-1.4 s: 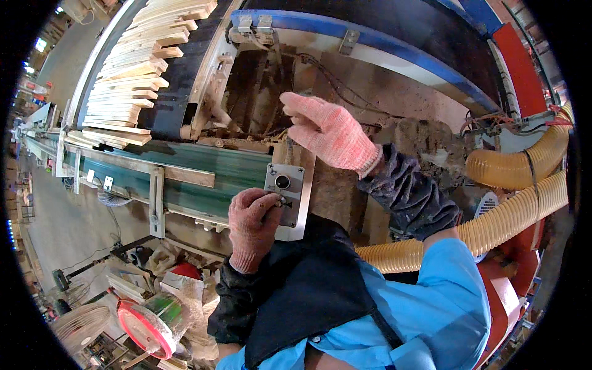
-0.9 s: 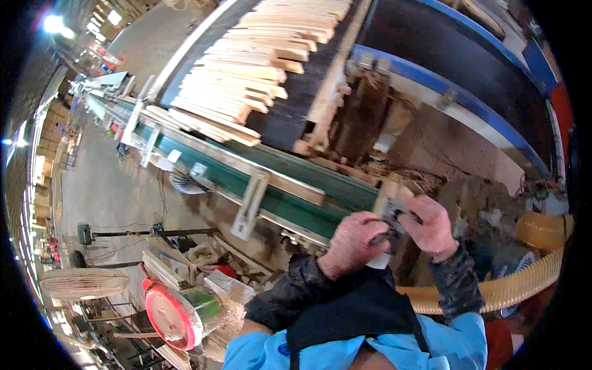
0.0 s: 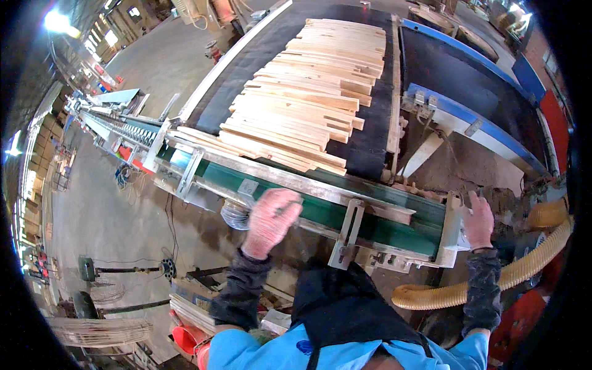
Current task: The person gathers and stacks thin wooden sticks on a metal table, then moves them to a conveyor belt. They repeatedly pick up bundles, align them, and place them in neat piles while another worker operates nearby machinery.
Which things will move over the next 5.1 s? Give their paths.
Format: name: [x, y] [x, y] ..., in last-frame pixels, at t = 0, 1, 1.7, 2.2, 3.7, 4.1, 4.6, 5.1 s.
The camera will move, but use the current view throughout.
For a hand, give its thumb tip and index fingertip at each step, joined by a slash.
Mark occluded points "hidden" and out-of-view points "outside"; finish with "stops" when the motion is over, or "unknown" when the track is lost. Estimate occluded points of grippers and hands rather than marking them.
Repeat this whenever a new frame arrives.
batch of thin wooden sticks: [310, 92] [306, 91] [310, 84] [307, 93] [319, 84] stops
long pale wooden stick: [205, 144] [205, 144] [205, 144] [205, 144] [219, 153] [224, 154] [223, 149] [231, 151]
left hand: [297, 208]/[295, 197] [269, 163]/[281, 134] [284, 138]/[293, 106] [289, 136]/[297, 106] [198, 150]/[200, 141] [198, 144]/[198, 140] [199, 148]/[201, 143] [212, 157]/[217, 141]
right hand: [463, 208]/[469, 196] [298, 164]/[294, 146] [305, 126]/[306, 104] [315, 87]/[325, 72] [250, 168]/[256, 166] [239, 164]/[250, 162] [244, 157]/[250, 149] [260, 167]/[262, 156]

